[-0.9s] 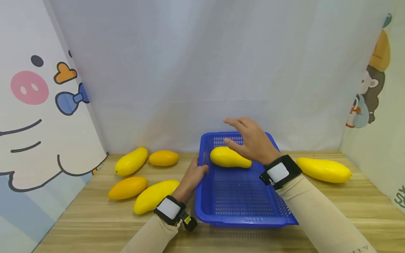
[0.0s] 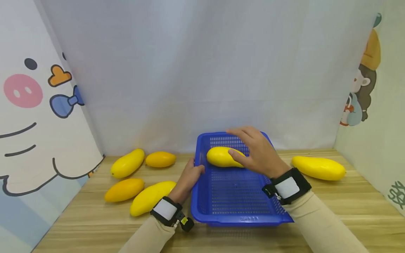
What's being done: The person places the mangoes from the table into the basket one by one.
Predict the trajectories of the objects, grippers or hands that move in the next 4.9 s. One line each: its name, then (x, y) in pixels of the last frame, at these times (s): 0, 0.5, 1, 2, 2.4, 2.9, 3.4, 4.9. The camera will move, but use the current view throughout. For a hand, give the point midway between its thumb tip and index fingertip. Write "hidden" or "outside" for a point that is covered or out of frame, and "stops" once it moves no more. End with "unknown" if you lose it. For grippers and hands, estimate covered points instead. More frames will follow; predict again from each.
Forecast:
right hand: (225, 141) (232, 144) (232, 144) (260, 141) (268, 146) (285, 137) (289, 137) (295, 145)

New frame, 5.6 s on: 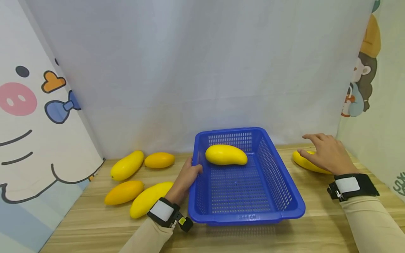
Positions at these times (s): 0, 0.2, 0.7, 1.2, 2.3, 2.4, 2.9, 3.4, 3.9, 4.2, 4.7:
large yellow mango: (316, 162) (316, 162) (318, 162) (319, 161) (320, 162) (320, 162) (317, 155) (315, 148) (312, 143) (310, 143) (300, 144)
right hand: (293, 143) (293, 144) (293, 149) (294, 151) (299, 157) (299, 156) (293, 149) (291, 141) (288, 136) (286, 134) (281, 133)

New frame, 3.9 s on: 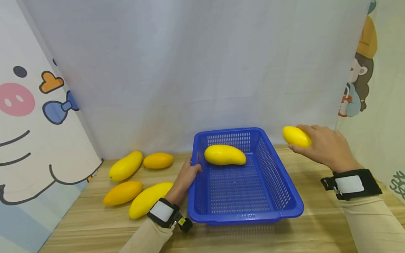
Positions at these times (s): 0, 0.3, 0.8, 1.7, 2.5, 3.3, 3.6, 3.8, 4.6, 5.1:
large yellow mango: (310, 143) (309, 141) (304, 139) (287, 138) (274, 141) (261, 141) (259, 142) (255, 142) (245, 141) (240, 143)
right hand: (286, 136) (285, 134) (279, 133) (264, 132) (252, 135) (241, 135) (239, 136) (236, 136) (227, 136) (223, 138)

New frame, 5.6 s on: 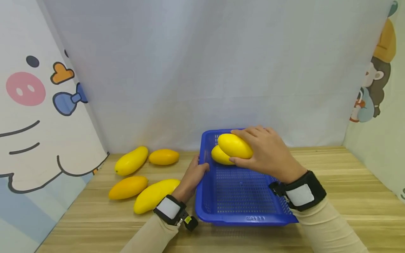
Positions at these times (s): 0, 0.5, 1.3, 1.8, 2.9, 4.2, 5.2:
large yellow mango: (247, 150) (246, 156) (240, 163) (236, 166) (232, 166) (231, 164) (231, 173)
right hand: (228, 145) (227, 151) (223, 159) (220, 162) (216, 162) (215, 161) (216, 170)

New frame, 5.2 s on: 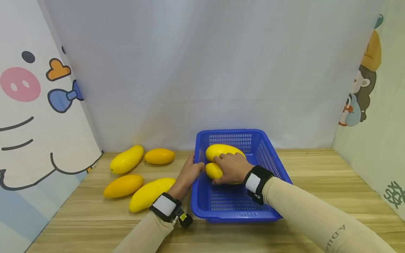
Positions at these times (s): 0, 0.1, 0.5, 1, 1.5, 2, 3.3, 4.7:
right hand: (211, 170) (211, 170) (211, 170) (210, 169) (209, 168) (208, 157) (219, 135) (236, 136)

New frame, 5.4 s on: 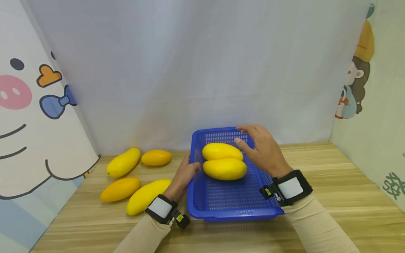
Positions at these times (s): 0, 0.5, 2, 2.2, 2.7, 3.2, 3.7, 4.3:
right hand: (232, 134) (240, 128) (270, 116) (272, 117) (273, 121) (275, 125) (275, 127) (273, 133)

